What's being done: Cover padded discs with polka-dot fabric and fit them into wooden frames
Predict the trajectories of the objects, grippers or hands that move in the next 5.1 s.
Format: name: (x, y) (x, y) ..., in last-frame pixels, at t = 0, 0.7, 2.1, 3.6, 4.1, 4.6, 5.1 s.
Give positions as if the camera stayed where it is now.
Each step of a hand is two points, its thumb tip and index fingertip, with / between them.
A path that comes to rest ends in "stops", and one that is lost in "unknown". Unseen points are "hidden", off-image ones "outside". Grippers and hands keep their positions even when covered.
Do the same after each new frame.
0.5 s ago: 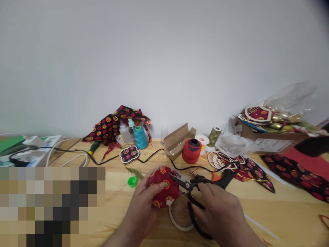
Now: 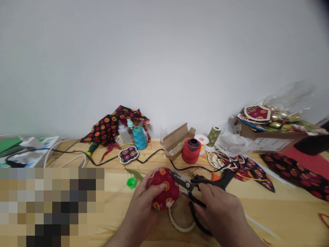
red patterned padded disc: (163, 189) (164, 188) (164, 188) (162, 185) (175, 209) (181, 210) (174, 196)
black-handled scissors: (192, 193) (192, 193) (193, 193) (195, 193) (206, 194) stops
left hand: (167, 182)/(163, 169) (167, 182)/(162, 169) (167, 183)/(162, 167) (165, 179)/(158, 164) (180, 209)/(181, 195) (185, 210)/(191, 200) (180, 195)/(182, 185)
right hand: (198, 191)/(198, 191) (199, 190)/(199, 196) (196, 194)/(199, 196) (190, 195)/(198, 197) (191, 192)/(197, 194) (191, 197)/(194, 195) (187, 197)/(192, 194)

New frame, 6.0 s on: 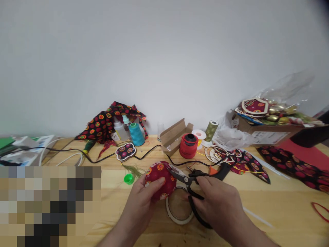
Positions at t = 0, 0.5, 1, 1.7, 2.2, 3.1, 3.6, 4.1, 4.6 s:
red patterned padded disc: (161, 180) (160, 179) (160, 180) (163, 178) (161, 179) (165, 183) (167, 185) (169, 185) (168, 190)
black-handled scissors: (192, 187) (193, 184) (193, 185) (193, 195) (190, 195) (188, 193) (201, 180) (191, 190) (196, 185)
left hand: (167, 177)/(167, 170) (167, 176)/(166, 169) (167, 177)/(165, 170) (172, 178)/(169, 171) (167, 178)/(161, 162) (153, 163)/(167, 163) (159, 169)/(172, 168) (158, 166)/(174, 169) (169, 179)/(180, 177)
right hand: (190, 188)/(197, 189) (192, 184)/(199, 186) (191, 185)/(199, 185) (182, 196)/(195, 206) (185, 202)/(196, 203) (184, 198)/(193, 201) (194, 180)/(206, 186) (194, 193)/(197, 190) (197, 187)/(198, 182)

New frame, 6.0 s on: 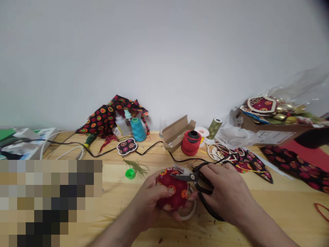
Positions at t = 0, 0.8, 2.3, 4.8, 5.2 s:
red patterned padded disc: (172, 189) (174, 192) (179, 201) (183, 215) (181, 216)
black-handled scissors: (199, 183) (198, 186) (205, 173) hidden (294, 212)
left hand: (176, 193)/(184, 177) (179, 195)/(184, 182) (186, 206)/(188, 191) (162, 167)/(158, 178) (163, 170)/(166, 168)
right hand: (200, 185)/(202, 182) (199, 186)/(200, 182) (199, 171)/(210, 178) unknown

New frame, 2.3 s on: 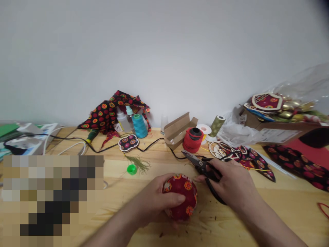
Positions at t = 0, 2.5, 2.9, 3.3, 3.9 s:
red patterned padded disc: (180, 197) (184, 211) (182, 211) (183, 211) (182, 199)
black-handled scissors: (207, 169) hidden (298, 210) stops
left hand: (187, 202)/(190, 187) (163, 163)/(159, 174) (164, 166)/(168, 165) (162, 162)/(162, 173) (170, 171)/(174, 167)

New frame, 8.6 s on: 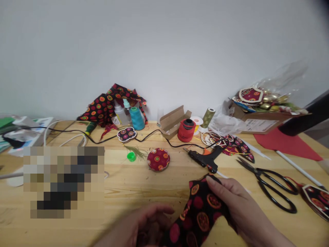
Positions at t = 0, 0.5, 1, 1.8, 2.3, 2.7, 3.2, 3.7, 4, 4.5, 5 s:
black polka-dot fabric piece: (198, 214) (167, 200) (165, 207) (160, 216) stops
right hand: (206, 178)/(201, 200) (206, 175)/(210, 194) (203, 183)/(202, 183) (153, 173)/(154, 153) (154, 173)/(154, 155) (155, 171)/(156, 162) (155, 169)/(155, 162) (159, 165)/(157, 164) (157, 166)/(159, 151) (159, 161)/(162, 154) (161, 164)/(165, 156)

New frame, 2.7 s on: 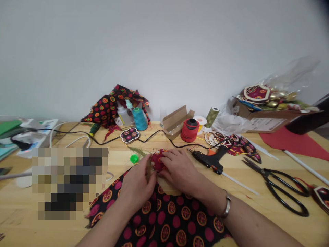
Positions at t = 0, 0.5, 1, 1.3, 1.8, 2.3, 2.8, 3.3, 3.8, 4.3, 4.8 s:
red patterned padded disc: (160, 161) (161, 161) (161, 161) (162, 160) (163, 161) (164, 164) (178, 176) stops
left hand: (152, 169)/(151, 155) (153, 170)/(152, 155) (154, 170)/(155, 158) (155, 170)/(155, 158) (159, 170)/(157, 160) (159, 172)/(158, 161) (163, 184)/(167, 166) (174, 191)/(168, 159) (175, 187)/(170, 156) (175, 187)/(169, 156) (167, 178)/(169, 171)
right hand: (159, 172)/(160, 163) (159, 169)/(159, 163) (163, 166)/(161, 165) (161, 166)/(163, 151) (163, 161)/(165, 155) (165, 164)/(169, 156) (181, 175)/(181, 164) (180, 175)/(179, 167) (180, 173)/(181, 168) (180, 172)/(178, 169) (199, 192)/(202, 191)

